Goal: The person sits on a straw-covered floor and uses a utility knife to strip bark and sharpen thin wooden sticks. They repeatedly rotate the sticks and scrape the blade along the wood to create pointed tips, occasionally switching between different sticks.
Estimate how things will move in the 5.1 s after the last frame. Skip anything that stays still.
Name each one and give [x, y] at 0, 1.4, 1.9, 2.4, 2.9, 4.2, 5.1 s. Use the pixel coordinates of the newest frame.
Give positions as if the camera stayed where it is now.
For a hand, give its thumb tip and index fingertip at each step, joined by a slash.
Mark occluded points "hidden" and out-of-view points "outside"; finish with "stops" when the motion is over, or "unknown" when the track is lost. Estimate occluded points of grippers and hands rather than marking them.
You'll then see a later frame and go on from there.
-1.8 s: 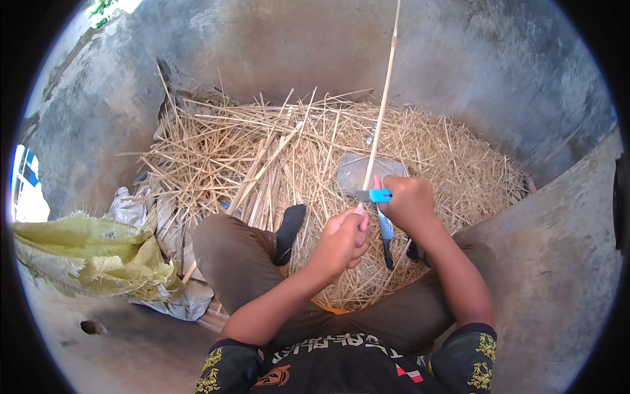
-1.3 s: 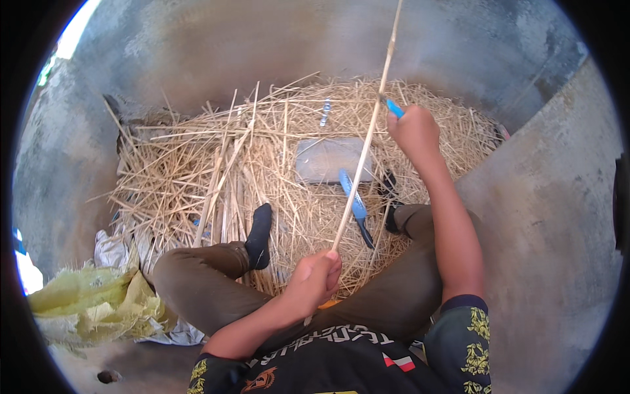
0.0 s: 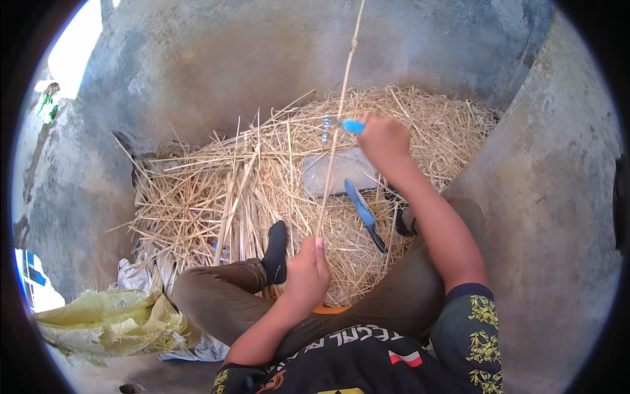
thin wooden stick: [334, 150] [372, 153] [360, 145] [377, 156] [413, 193] [201, 237] [199, 223]
blue utility knife: [355, 127] [402, 92] [384, 115] [405, 92] [422, 92] [367, 192] [320, 213]
left hand: [322, 243]/[320, 251] [338, 255]/[335, 259] [329, 244]/[331, 263] [342, 264]/[336, 277] [353, 276]/[343, 290] [129, 277]/[190, 270] [115, 257]/[157, 247]
right hand: [369, 120]/[373, 134] [408, 104]/[411, 108] [381, 110]/[386, 120] [401, 102]/[404, 105] [415, 101]/[419, 104] [360, 201]/[364, 206] [316, 215]/[322, 223]

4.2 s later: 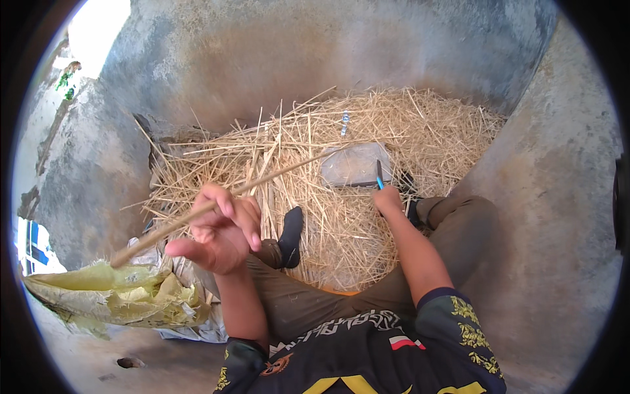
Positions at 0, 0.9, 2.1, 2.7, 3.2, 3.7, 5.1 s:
thin wooden stick: [246, 187] [244, 176] [226, 187] [278, 216] [283, 218] [275, 219] [252, 208]
blue utility knife: [381, 184] [337, 199] [336, 186] [323, 198] [321, 202] [312, 205] [337, 178]
left hand: [166, 221]/[231, 217] [159, 197]/[199, 196] [143, 228]/[183, 205] [208, 275]/[239, 245] [209, 294]/[245, 259] [196, 288]/[233, 256] [294, 175]/[292, 176]
right hand: [375, 192]/[378, 198] [333, 200]/[338, 209] [325, 185]/[329, 195] [318, 206]/[326, 216] [315, 210]/[321, 222] [308, 210]/[314, 219] [333, 179]/[344, 169]

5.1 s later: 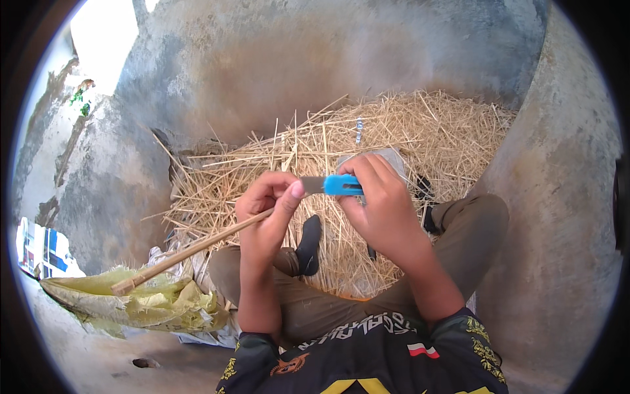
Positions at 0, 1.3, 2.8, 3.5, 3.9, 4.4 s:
thin wooden stick: [261, 217] [259, 223] [249, 222] [314, 140] [362, 126] [383, 151]
blue utility knife: [343, 185] [347, 187] [336, 193] [352, 172] [370, 158] [392, 139]
left hand: [300, 184]/[299, 186] [285, 179]/[292, 210] [167, 217]/[198, 234] [341, 198]/[332, 178] [360, 199]/[363, 203] [363, 200]/[364, 216]
right hand: [338, 187]/[348, 177] [348, 191]/[353, 192] [333, 202]/[337, 195] [328, 180]/[341, 182] [346, 161]/[360, 173] [390, 133]/[398, 142]

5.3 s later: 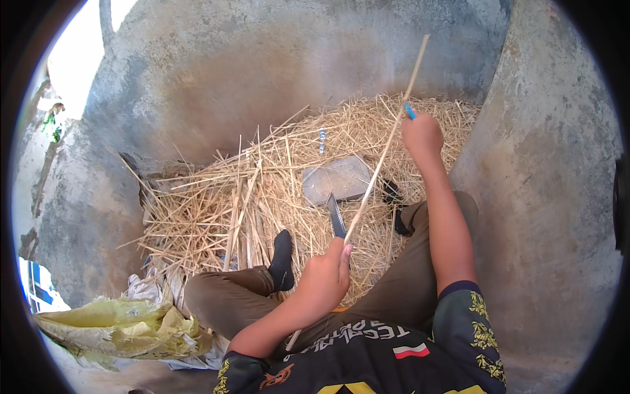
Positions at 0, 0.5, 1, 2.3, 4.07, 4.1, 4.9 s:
thin wooden stick: [369, 192] [366, 191] [357, 198] [318, 227] [321, 247] [321, 247] [325, 203]
blue utility knife: [411, 112] [422, 126] [397, 138] [339, 196] [368, 163] [368, 161] [347, 176]
left hand: [350, 249]/[343, 254] [350, 243]/[345, 253] [354, 235]/[360, 231] [321, 212]/[326, 211] [332, 227]/[333, 232] [333, 228]/[333, 234] [324, 211]/[333, 213]
right hand: [407, 112]/[406, 129] [416, 102]/[399, 111] [380, 123]/[372, 135] [321, 201]/[335, 213] [369, 167]/[374, 171] [371, 166]/[376, 170] [345, 179]/[356, 182]

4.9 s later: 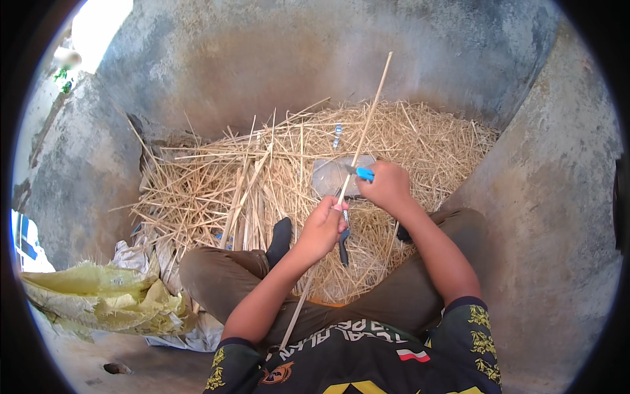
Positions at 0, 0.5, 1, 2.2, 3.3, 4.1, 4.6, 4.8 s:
thin wooden stick: [342, 197] [337, 195] [370, 206] [352, 189] [370, 203] [348, 203] [366, 213] [374, 215]
blue utility knife: [365, 174] [351, 184] [412, 136] [425, 132] [429, 147] [367, 172] [395, 145] [416, 136]
left hand: [340, 205]/[348, 208] [339, 214]/[334, 215] [358, 242]/[352, 238] [342, 221]/[343, 201] [364, 237]/[363, 222] [348, 218]/[353, 217] [359, 240]/[362, 235] [364, 246]/[367, 241]
right hand: [364, 176]/[373, 181] [357, 170]/[363, 185] [415, 141]/[416, 148] [427, 133]/[430, 146] [417, 125]/[410, 131] [365, 168]/[373, 173] [398, 148]/[401, 153] [418, 145]/[422, 150]

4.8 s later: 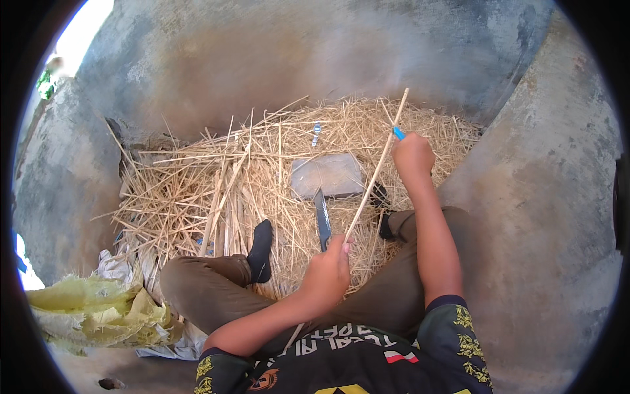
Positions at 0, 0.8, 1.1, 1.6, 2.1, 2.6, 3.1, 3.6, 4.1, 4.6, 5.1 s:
thin wooden stick: [356, 217] [366, 226] [346, 210] [315, 192] [335, 198] [357, 208] [354, 202] [333, 201] [352, 199] [330, 194] [343, 196]
blue utility knife: [399, 134] [429, 113] [418, 120] [350, 160] [364, 134] [399, 108] [404, 117] [361, 136] [390, 125] [350, 162] [371, 134]
left hand: [347, 249]/[349, 243] [351, 256]/[352, 253] [342, 232]/[340, 214] [315, 205]/[326, 212] [330, 222]/[337, 239] [346, 240]/[350, 256] [344, 235]/[346, 248] [331, 229]/[328, 240] [340, 238]/[341, 252] [319, 213]/[324, 238] [331, 221]/[329, 251]
right hand: [401, 143]/[405, 148] [434, 122]/[436, 125] [412, 125]/[415, 129] [348, 156]/[354, 158] [361, 126]/[367, 138] [402, 105]/[402, 119] [404, 111]/[405, 125] [359, 128]/[366, 141] [389, 118]/[395, 136] [346, 146]/[358, 163] [370, 124]/[375, 140]

